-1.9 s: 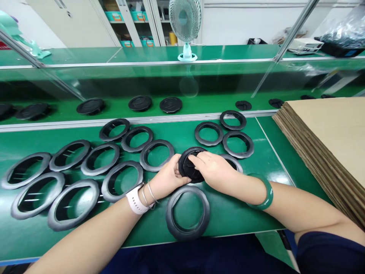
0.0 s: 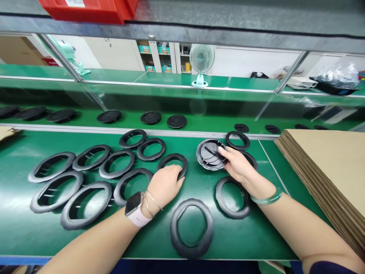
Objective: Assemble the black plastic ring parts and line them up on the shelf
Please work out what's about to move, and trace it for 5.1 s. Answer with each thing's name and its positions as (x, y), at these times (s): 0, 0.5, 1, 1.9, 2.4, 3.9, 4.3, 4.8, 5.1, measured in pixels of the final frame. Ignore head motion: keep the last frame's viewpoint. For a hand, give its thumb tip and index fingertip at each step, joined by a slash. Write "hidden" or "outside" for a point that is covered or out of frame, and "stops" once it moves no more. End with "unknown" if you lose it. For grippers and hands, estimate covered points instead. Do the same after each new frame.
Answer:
black ring with round insert: (212, 155) (205, 112) (201, 122) stops
black plastic ring: (172, 167) (194, 168) (199, 172) (195, 169) stops
small black round insert: (241, 128) (241, 128) (237, 126) (197, 169) stops
left hand: (183, 178)/(182, 175) (194, 173)/(193, 171) (197, 186)/(191, 174) (200, 185)/(195, 168) (200, 185)/(191, 168) stops
right hand: (218, 148)/(216, 149) (207, 121)/(205, 116) (237, 128)/(236, 126) (200, 167)/(198, 169) (199, 170)/(199, 173) (203, 171)/(193, 166) stops

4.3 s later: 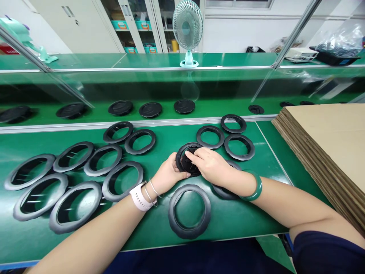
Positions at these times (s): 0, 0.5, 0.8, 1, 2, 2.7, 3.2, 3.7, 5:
black plastic ring: (190, 159) (191, 158) (191, 158) (191, 158) (192, 160) (193, 162) (193, 161) (191, 165) (193, 96)
black plastic ring: (189, 211) (189, 211) (189, 211) (189, 211) (189, 211) (189, 211) (189, 211) (189, 211) (194, 180)
small black round insert: (190, 159) (191, 158) (192, 158) (192, 158) (193, 160) (194, 162) (193, 163) (191, 165) (193, 97)
left hand: (192, 175)/(184, 159) (192, 175)/(184, 158) (192, 175)/(183, 160) (193, 175)/(185, 159) (192, 177)/(184, 161) (193, 178)/(185, 161) (197, 180)/(188, 157) (190, 165)/(186, 159) (193, 196)/(193, 191)
right hand: (198, 159)/(187, 154) (196, 158)/(189, 154) (195, 159)/(188, 155) (195, 159)/(189, 153) (196, 161)/(187, 155) (192, 163)/(187, 158) (196, 152)/(197, 150) (192, 167)/(192, 154) (199, 109)/(195, 104)

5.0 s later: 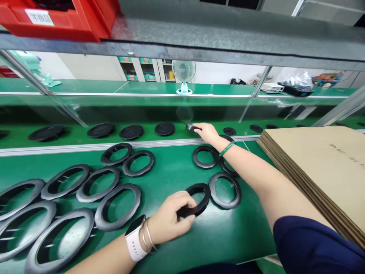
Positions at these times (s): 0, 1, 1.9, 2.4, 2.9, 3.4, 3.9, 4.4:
black plastic ring: (193, 201) (191, 183) stops
small black round insert: (229, 131) (221, 130) (192, 179) stops
left hand: (193, 217)/(193, 212) (191, 194)/(188, 188) (192, 196)/(183, 180) (192, 196)/(184, 181) (192, 197)/(184, 182) (192, 197)/(185, 181) (193, 198)/(186, 182) (194, 199)/(185, 177)
right hand: (195, 132)/(191, 128) (221, 130)/(222, 129) (193, 180)/(193, 184) (192, 180)/(191, 182) (192, 181)/(191, 183) (193, 182)/(192, 182) (193, 181)/(188, 176) (194, 172)/(196, 170)

